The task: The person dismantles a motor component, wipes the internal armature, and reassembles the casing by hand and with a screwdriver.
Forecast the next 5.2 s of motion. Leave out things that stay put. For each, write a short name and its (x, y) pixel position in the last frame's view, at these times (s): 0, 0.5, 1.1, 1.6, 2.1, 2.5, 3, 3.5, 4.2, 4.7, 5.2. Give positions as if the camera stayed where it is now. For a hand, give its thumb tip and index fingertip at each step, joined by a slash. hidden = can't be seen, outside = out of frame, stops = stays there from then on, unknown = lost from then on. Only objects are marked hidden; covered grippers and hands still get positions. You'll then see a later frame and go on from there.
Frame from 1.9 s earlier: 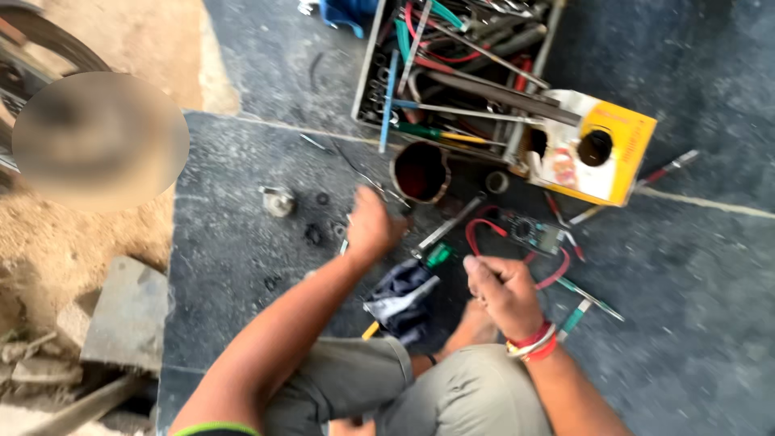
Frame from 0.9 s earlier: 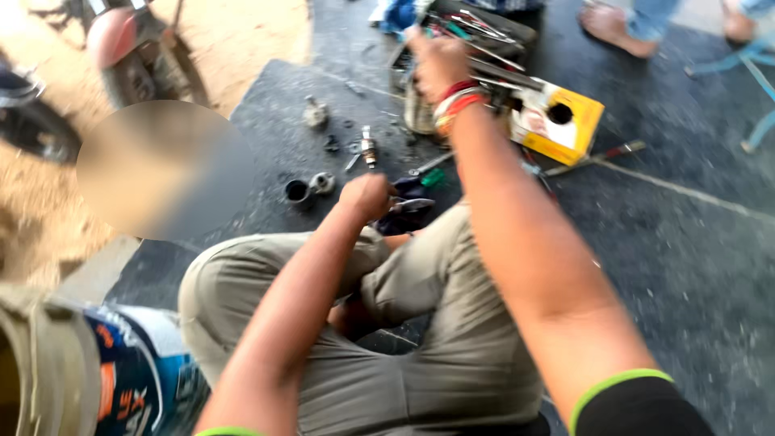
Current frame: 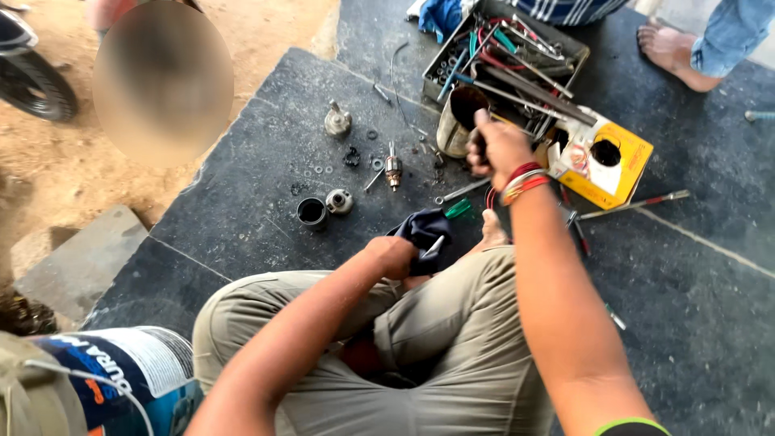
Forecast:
silver motor end cap: (338, 121) (338, 121) (338, 121) (338, 121) (338, 121) (338, 121) (338, 121) (338, 121) (346, 98) (394, 186) (325, 183)
dark blue cloth rag: (423, 239) (415, 237) (419, 237) (414, 231) (404, 234) (391, 241) (406, 253) (414, 259) (424, 253) (431, 249) (431, 249)
left hand: (406, 271)/(412, 266) (397, 250)/(400, 238) (394, 250)/(395, 245) (397, 226)/(394, 218) (398, 228)/(393, 234) (381, 228)/(373, 225) (326, 145)/(311, 129) (327, 129)/(321, 122) (359, 93)/(339, 85) (368, 156)/(406, 160) (299, 168)/(336, 166)
right hand: (480, 114)/(480, 139) (475, 165)/(480, 178) (595, 270)/(596, 265) (600, 213)/(598, 215) (405, 209)/(401, 201) (396, 237)/(406, 231) (401, 247)/(413, 248) (392, 248)/(402, 229) (403, 234)/(411, 219) (432, 216)/(434, 194) (476, 162)/(474, 151)

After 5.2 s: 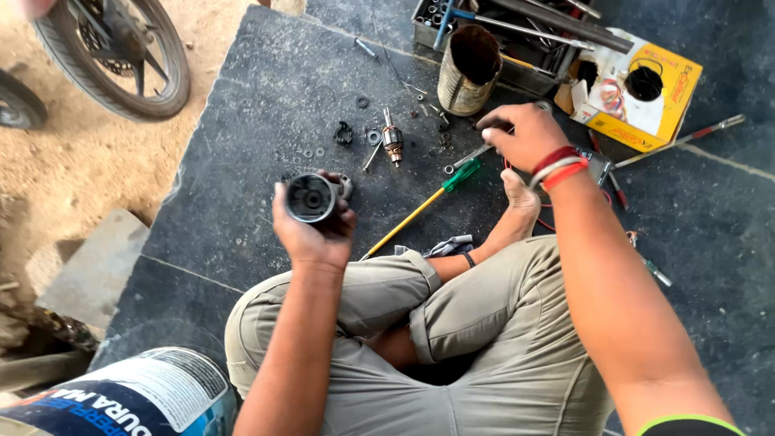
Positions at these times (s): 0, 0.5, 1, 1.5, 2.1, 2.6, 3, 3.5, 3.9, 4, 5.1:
silver motor end cap: (311, 197) (247, 192) (230, 192) (238, 194) (273, 188) (289, 185) (296, 180) (319, 165) (337, 186) (344, 183) (360, 202)
left hand: (278, 186)/(320, 176) (208, 195)/(244, 163) (192, 194)/(234, 159) (202, 195)/(240, 161) (237, 188)/(277, 162) (253, 180)/(295, 161) (259, 172)/(303, 157) (281, 159)/(307, 147) (301, 169)/(327, 143) (309, 170)/(332, 146) (337, 169)/(360, 159)
right hand: (484, 138)/(480, 124) (383, 113)/(383, 110) (376, 114)/(379, 109) (380, 126)/(381, 115) (381, 95)/(392, 89) (457, 22)/(456, 17) (456, 12)/(453, 7) (458, 87)/(452, 88) (386, 164)/(376, 159) (364, 184)/(359, 174) (344, 206)/(338, 197)

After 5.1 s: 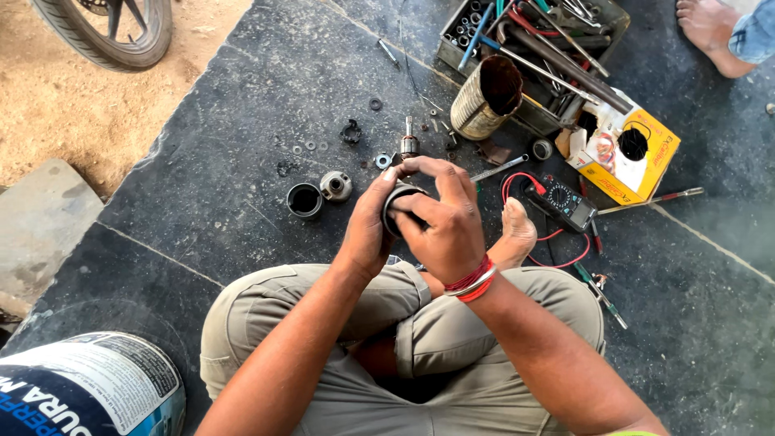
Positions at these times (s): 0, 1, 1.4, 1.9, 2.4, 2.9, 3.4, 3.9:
silver motor end cap: (403, 211) (394, 206) (391, 206) (389, 202) (369, 201) (300, 166) (313, 167) (322, 176)
left hand: (388, 172)/(410, 168) (352, 162)/(403, 168) (346, 161)/(400, 172) (341, 157)/(400, 171) (316, 156)/(379, 164) (235, 147)/(296, 124) (251, 146)/(311, 126) (268, 156)/(325, 142)
right hand: (396, 212)/(395, 201) (405, 216)/(387, 205) (407, 210)/(383, 208) (411, 210)/(381, 205) (413, 198)/(375, 191) (374, 159)/(375, 152) (361, 159)/(367, 150) (481, 91)/(481, 86)

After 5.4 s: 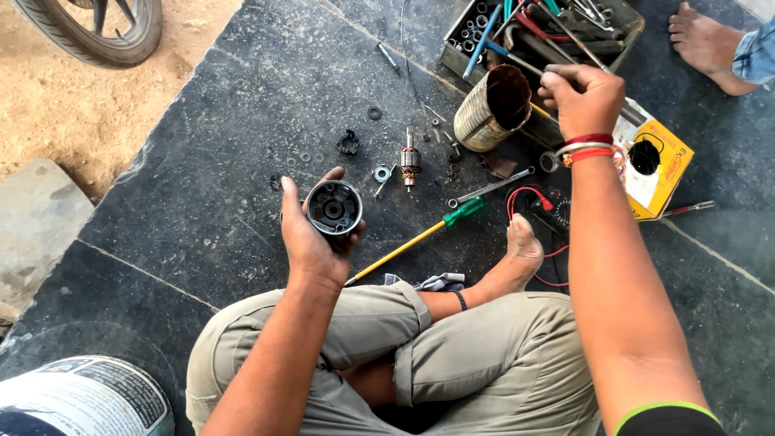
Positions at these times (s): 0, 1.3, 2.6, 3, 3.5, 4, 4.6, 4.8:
silver motor end cap: (333, 207) (336, 210) (391, 247) (390, 249) (385, 239) (336, 208) (259, 194) (251, 194)
left hand: (281, 179)/(341, 171) (283, 181)/(340, 175) (355, 186)/(407, 206) (361, 187)/(412, 211) (344, 181)/(407, 202) (274, 176)/(340, 165) (194, 190)/(263, 168) (194, 186)/(259, 175)
right hand: (549, 75)/(548, 71) (514, 58)/(516, 49) (399, 261)/(395, 254) (399, 260)/(408, 246) (409, 243)/(416, 225) (445, 271)/(429, 264) (436, 273)/(424, 264) (391, 248)/(402, 237)

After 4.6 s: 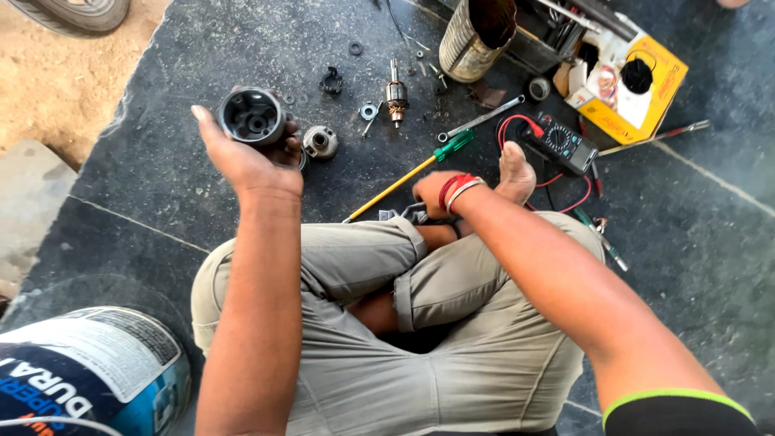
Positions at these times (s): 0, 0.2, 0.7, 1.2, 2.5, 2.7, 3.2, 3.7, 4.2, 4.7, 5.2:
silver motor end cap: (253, 116) (246, 119) (294, 118) (311, 121) (381, 133) (353, 121) (367, 176) (381, 182) stops
black plastic brush holder: (331, 81) (331, 81) (324, 79) (389, 135) (439, 123) (421, 177) (427, 203) stops
left hand: (190, 115)/(254, 94) (189, 114)/(252, 103) (238, 109)/(274, 90) (266, 95)/(311, 87) (349, 100)/(388, 105) (329, 97)/(357, 96) (374, 153)/(364, 162) (398, 172)/(375, 168) (415, 149)/(406, 115) (402, 129)/(401, 119) (400, 136)/(398, 127)
right hand: (433, 209)/(421, 203) (388, 185)/(398, 176) (329, 97)/(324, 66) (396, 158)/(379, 114) (435, 141)/(431, 122) (431, 189)/(421, 182) (437, 189)/(431, 180) (445, 108)/(448, 108) (411, 135)/(413, 137) (563, 193)/(567, 185) (600, 232)/(606, 234)

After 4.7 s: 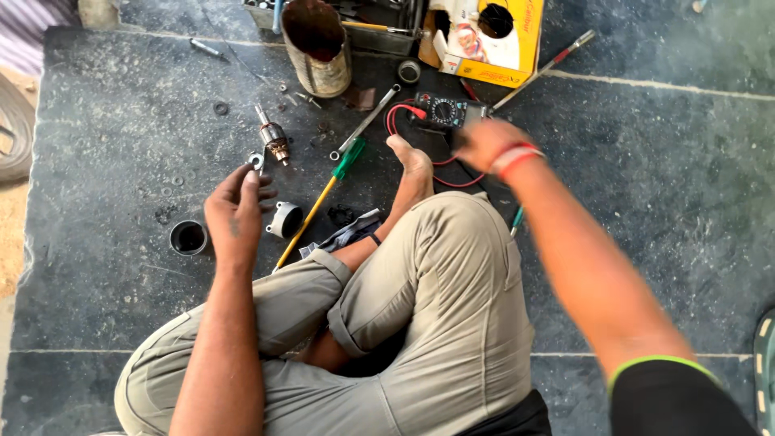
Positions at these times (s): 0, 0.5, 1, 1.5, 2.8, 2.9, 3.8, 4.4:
small terminal bolt with carbon brush: (520, 177) (524, 173) (469, 149) (271, 176) (239, 182) (241, 176) (196, 172) (226, 161)
left hand: (252, 173)/(254, 161) (255, 180)/(256, 169) (263, 186)/(284, 180) (260, 195)/(260, 151) (231, 200)/(222, 175) (227, 197)/(224, 176) (191, 180)/(195, 167) (223, 169)/(221, 160)
right hand: (458, 155)/(463, 144) (520, 172)/(528, 171) (485, 146)/(475, 144) (275, 166)/(271, 165) (256, 180)/(257, 178) (258, 185)/(260, 180) (265, 123)/(260, 120) (236, 164)/(235, 155)

